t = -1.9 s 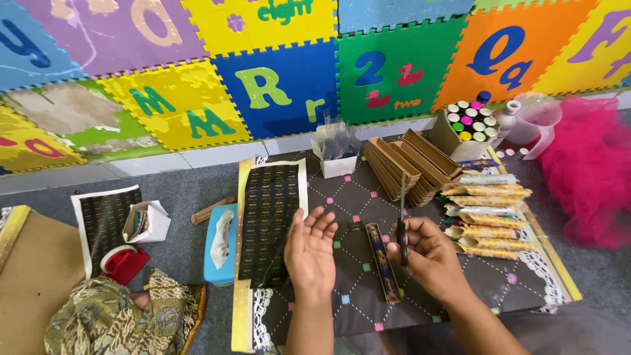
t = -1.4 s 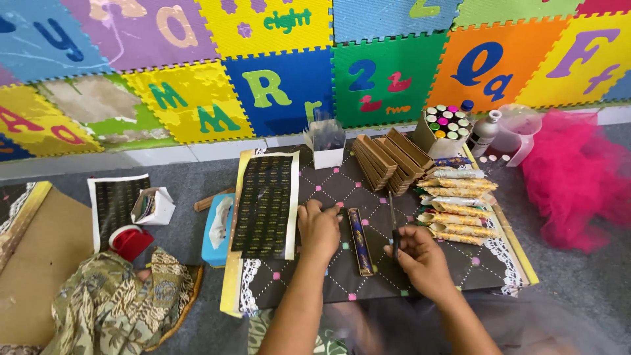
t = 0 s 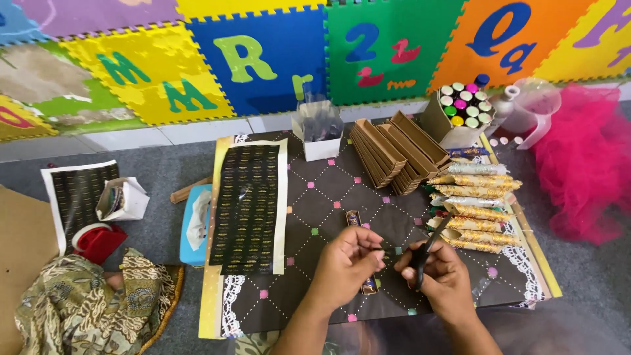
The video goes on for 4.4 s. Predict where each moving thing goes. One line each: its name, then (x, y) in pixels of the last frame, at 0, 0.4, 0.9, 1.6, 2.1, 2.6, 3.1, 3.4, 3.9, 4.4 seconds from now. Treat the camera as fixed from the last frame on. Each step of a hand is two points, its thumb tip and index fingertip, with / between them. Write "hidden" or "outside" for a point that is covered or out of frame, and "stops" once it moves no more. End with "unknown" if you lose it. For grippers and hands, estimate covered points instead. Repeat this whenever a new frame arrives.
black and pink scissors: (427, 246) (417, 248) (387, 263) stops
small black label sticker: (378, 248) (377, 246) (365, 233) (371, 238) (371, 237) (367, 235) (369, 237) (368, 237) (367, 236) (355, 227)
left hand: (381, 254)/(380, 243) (378, 248)/(375, 246) (358, 238)/(354, 235) (365, 241)/(362, 239) (364, 241)/(360, 238) (361, 240)/(358, 236) (365, 242)/(362, 237) (365, 240)/(361, 237) (362, 240)/(360, 236) (352, 233)/(353, 223)
right hand: (405, 272)/(413, 252) (394, 271)/(408, 252) (382, 292)/(382, 266) (384, 293)/(385, 268) (384, 290)/(385, 268) (386, 292)/(386, 269) (386, 293)/(386, 269) (385, 291)/(385, 270) (385, 286)/(384, 270) (384, 283)/(386, 263)

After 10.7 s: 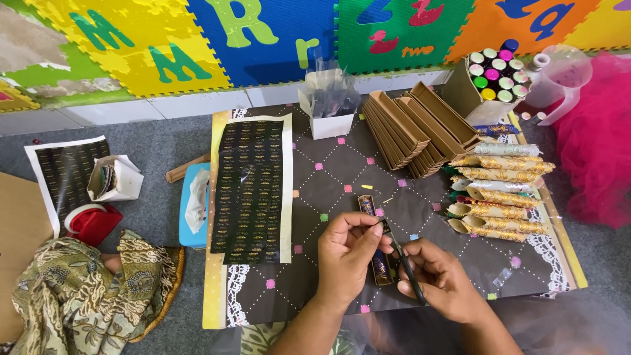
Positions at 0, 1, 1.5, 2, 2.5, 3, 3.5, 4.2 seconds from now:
black and pink scissors: (401, 254) (402, 254) (402, 253) (402, 253) (401, 253) (411, 233) (426, 247) (424, 239)
small black label sticker: (385, 227) (385, 227) (387, 228) (386, 227) (383, 226) (367, 215) (369, 219) (361, 209)
left hand: (380, 230)/(377, 223) (382, 230)/(378, 225) (383, 230)/(379, 224) (382, 230)/(379, 224) (380, 229)/(376, 224) (361, 219)/(366, 205) (364, 217)/(359, 217) (358, 213)/(355, 199)
right hand: (399, 283)/(398, 264) (400, 284)/(398, 264) (401, 285)/(400, 264) (401, 284)/(399, 265) (399, 279)/(398, 263) (421, 263)/(427, 243) (437, 273)/(444, 253) (435, 266)/(442, 249)

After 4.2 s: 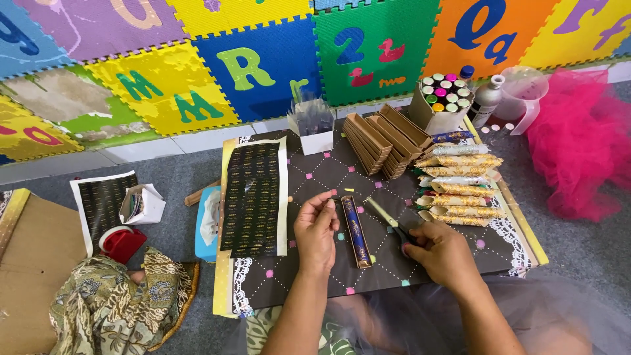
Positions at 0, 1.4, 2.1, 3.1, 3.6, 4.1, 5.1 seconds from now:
small black label sticker: (335, 198) (362, 212) (384, 231) (388, 235) (392, 234) (391, 233) (363, 237)
narrow cardboard box with blue cone: (356, 232) (356, 232) (356, 232) (356, 232) (355, 234) (359, 255) (375, 264)
left hand: (333, 201)/(330, 191) (357, 215)/(355, 210) (382, 238)/(381, 217) (380, 233)/(387, 227) (341, 229)/(362, 209) (329, 246)/(356, 226) (340, 241)/(359, 233)
right hand: (407, 249)/(413, 235) (403, 236)/(402, 230) (386, 245)/(392, 232) (393, 244)/(396, 233) (397, 240)/(401, 231) (398, 242)/(400, 232) (369, 244)/(368, 232)

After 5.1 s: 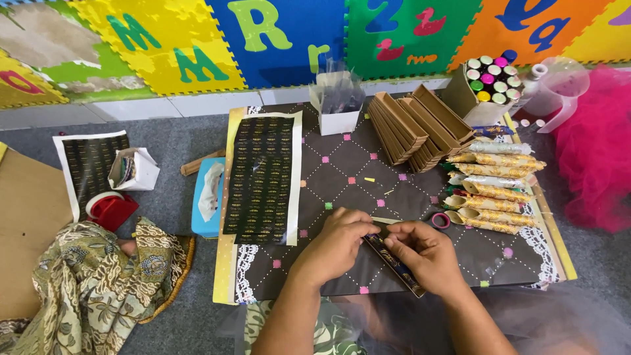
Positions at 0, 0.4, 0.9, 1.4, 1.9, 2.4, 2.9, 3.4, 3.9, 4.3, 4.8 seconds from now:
left hand: (357, 237)/(379, 230) (358, 238)/(379, 230) (357, 239)/(379, 231) (356, 238)/(378, 232) (358, 245)/(378, 226) (371, 249)/(377, 232) (371, 242)/(371, 239) stops
right hand: (389, 243)/(389, 229) (390, 242)/(388, 234) (389, 241)/(385, 236) (387, 243)/(382, 234) (387, 244)/(382, 234) (386, 244)/(380, 234) (384, 243)/(380, 233) (384, 244)/(379, 233) (386, 245)/(382, 237) (386, 249)/(378, 236) (408, 253)/(403, 234)

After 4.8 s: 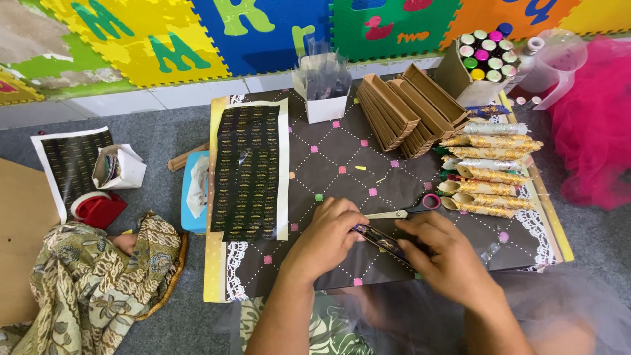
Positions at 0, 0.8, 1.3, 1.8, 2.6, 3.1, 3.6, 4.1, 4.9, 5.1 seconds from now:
narrow cardboard box with blue cone: (385, 244) (388, 228) stops
left hand: (360, 236)/(367, 223) (349, 224)/(355, 212) (349, 226)/(359, 210) (347, 225)/(362, 221) (346, 223)/(359, 229) (350, 226)/(376, 218) (351, 225)/(374, 221) stops
right hand: (402, 244)/(396, 224) (413, 245)/(417, 227) (414, 242)/(414, 227) stops

